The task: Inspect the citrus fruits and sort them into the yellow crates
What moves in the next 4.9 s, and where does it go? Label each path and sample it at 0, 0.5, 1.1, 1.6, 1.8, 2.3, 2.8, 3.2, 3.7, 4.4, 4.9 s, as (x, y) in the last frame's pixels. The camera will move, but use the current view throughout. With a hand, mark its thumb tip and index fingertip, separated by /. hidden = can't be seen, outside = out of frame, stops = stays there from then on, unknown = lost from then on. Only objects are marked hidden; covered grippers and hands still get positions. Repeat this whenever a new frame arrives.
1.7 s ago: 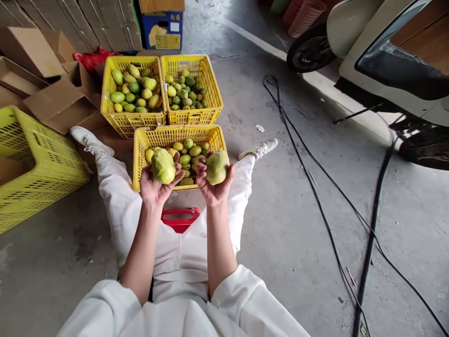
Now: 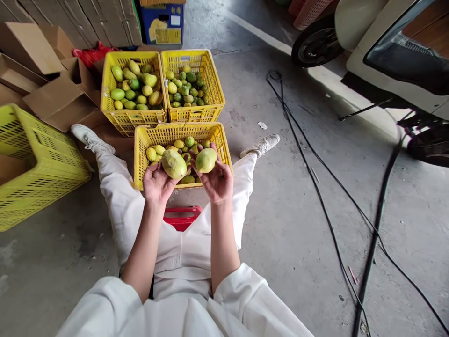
large yellow-green citrus fruit: (174, 165) (178, 165) (178, 159) (165, 171) (161, 175) (158, 172) (166, 166) (168, 171) (163, 168) (170, 167) (169, 163)
pale green citrus fruit: (206, 160) (212, 166) (213, 168) (220, 165) (215, 171) (221, 168) (207, 162) (208, 164) (209, 164) (207, 164) (207, 159)
left hand: (159, 160)/(166, 147) (166, 157)/(171, 149) (163, 153)/(174, 148) (155, 156)/(168, 156) (152, 160)/(168, 160) (146, 156)/(162, 155) (155, 156)/(169, 145) (157, 157)/(171, 152) (153, 156)/(167, 146) (159, 156)/(174, 149) (157, 155)/(169, 146)
right hand: (217, 159)/(214, 146) (221, 155)/(212, 150) (221, 159)/(217, 151) (228, 159)/(221, 146) (224, 160)/(215, 154) (231, 156)/(223, 145) (220, 161)/(216, 143) (218, 156)/(210, 146) (217, 156)/(209, 143) (219, 153)/(212, 145) (214, 151)/(205, 144)

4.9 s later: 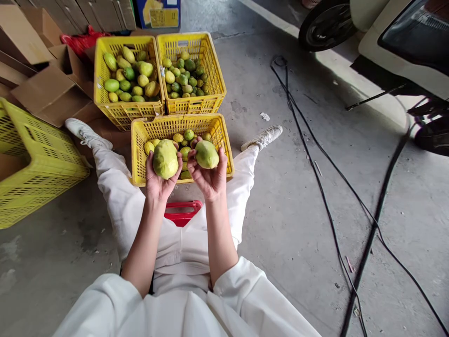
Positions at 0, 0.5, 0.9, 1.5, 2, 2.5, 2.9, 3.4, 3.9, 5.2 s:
large yellow-green citrus fruit: (166, 159) (167, 155) (174, 164) (166, 164) (160, 164) (164, 158) (166, 165) (166, 170) (165, 166) (162, 160)
pale green citrus fruit: (206, 154) (203, 151) (202, 158) (199, 161) (207, 157) (209, 149) (204, 161) (206, 165) (215, 162) (233, 155)
left hand: (153, 151)/(166, 142) (154, 152)/(159, 139) (160, 157)/(173, 153) (157, 155)/(169, 150) (151, 153)/(163, 146) (149, 155)/(159, 143) (151, 155)/(167, 146) (154, 156)/(171, 149) (151, 153)/(165, 144) (144, 150)/(160, 141)
right hand: (214, 146)/(204, 139) (214, 148)/(206, 134) (208, 150)/(198, 143) (207, 149)/(199, 148) (212, 148)/(207, 144) (219, 151)/(213, 141) (218, 149)/(205, 145) (215, 156)/(204, 149) (228, 153)/(214, 144) (246, 151)/(239, 132)

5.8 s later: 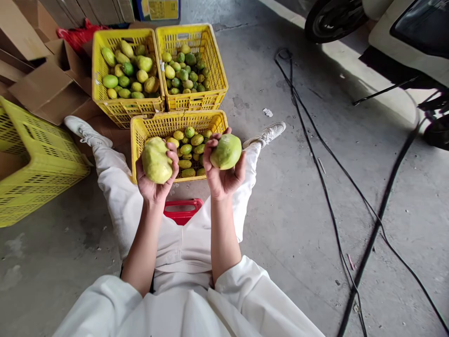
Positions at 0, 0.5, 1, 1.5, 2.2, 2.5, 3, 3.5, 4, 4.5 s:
large yellow-green citrus fruit: (156, 161) (167, 159) (163, 163) (168, 164) (166, 164) (164, 155) (163, 167) (162, 168) (165, 159) (170, 159)
pale green citrus fruit: (226, 152) (204, 148) (214, 155) (221, 162) (210, 163) (210, 149) (206, 152) (214, 157) (231, 156) (218, 149)
left hand: (141, 151)/(159, 142) (152, 152)/(165, 141) (147, 147)/(166, 141) (161, 152)/(169, 147) (155, 152)/(165, 150) (147, 148)/(163, 139) (153, 151)/(163, 149) (152, 149)/(166, 147) (145, 147)/(160, 141) (149, 150)/(160, 138)
right hand: (240, 148)/(234, 133) (222, 149)/(217, 137) (230, 142)/(219, 137) (236, 154)/(226, 143) (214, 149)/(208, 146) (224, 146)/(223, 132) (223, 143)/(212, 137) (225, 144)/(220, 144) (241, 150)/(233, 137) (232, 154)/(228, 132)

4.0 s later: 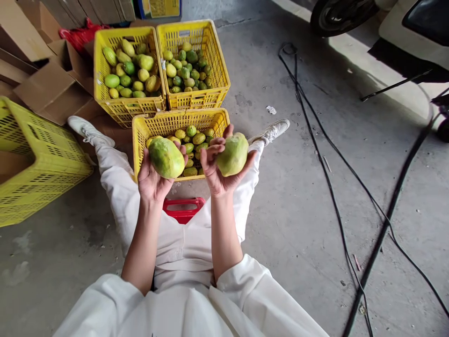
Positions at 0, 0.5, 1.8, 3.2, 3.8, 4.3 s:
large yellow-green citrus fruit: (166, 157) (171, 157) (169, 154) (161, 157) (164, 177) (151, 133)
pale green citrus fruit: (232, 154) (219, 147) (226, 145) (212, 151) (188, 95) hidden
left hand: (145, 146)/(161, 139) (149, 149)/(161, 136) (150, 149)/(163, 141) (145, 146)/(158, 140) (157, 171)/(158, 172) (133, 135)/(144, 127)
right hand: (243, 147)/(234, 134) (234, 152)/(229, 129) (241, 141)/(232, 132) (222, 142)/(216, 139) (211, 98)/(199, 98) (238, 144)/(226, 131)

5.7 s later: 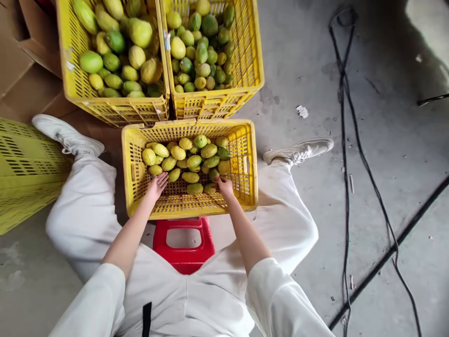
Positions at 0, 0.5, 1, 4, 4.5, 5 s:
yellow lemon: (174, 174) (174, 174) (174, 174) (182, 177) (170, 202) (150, 296)
bumpy green citrus fruit: (210, 188) (210, 188) (210, 188) (212, 187) (238, 209) (249, 262)
left hand: (157, 173)/(165, 173) (167, 173)/(170, 173) (170, 191)/(172, 192) (181, 175)/(184, 176) (157, 186)/(185, 174) (124, 278)/(170, 230)
right hand: (214, 176)/(213, 181) (219, 185)/(219, 186) (208, 197)/(208, 196) (209, 188)/(208, 185) (252, 208)/(225, 190) (269, 249)/(240, 220)

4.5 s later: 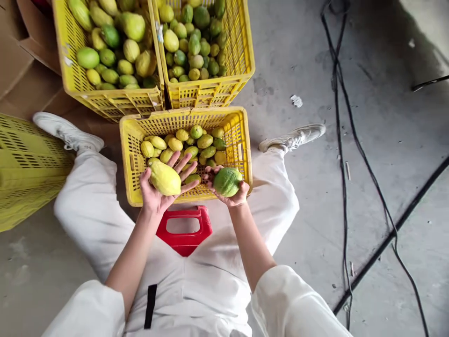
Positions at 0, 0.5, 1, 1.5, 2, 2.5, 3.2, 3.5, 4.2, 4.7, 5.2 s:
yellow lemon: (164, 177) (149, 240) (143, 221) (146, 162) (142, 144) (147, 149) (153, 144) (152, 141) (149, 142) (144, 151) (151, 153)
bumpy green citrus fruit: (227, 182) (234, 212) (225, 224) (212, 174) (215, 140) (217, 141) (210, 141) (210, 134) (213, 138) (230, 138) (217, 138)
left hand: (152, 162)/(178, 154) (121, 233)/(163, 196) (121, 204)/(149, 203) (140, 144)/(155, 142) (136, 122)/(149, 125) (140, 132)/(157, 130) (143, 132)/(161, 119) (137, 126)/(158, 118) (144, 128)/(161, 114) (136, 122)/(161, 128) (140, 125)/(157, 129)
right hand: (241, 182)/(217, 170) (254, 210)/(229, 189) (247, 216)/(221, 193) (235, 150)/(200, 146) (230, 136)/(206, 125) (228, 122)/(207, 126) (220, 137)/(203, 125) (225, 127)/(209, 121) (232, 124)/(209, 122) (246, 115)/(221, 120) (229, 130)/(213, 120)

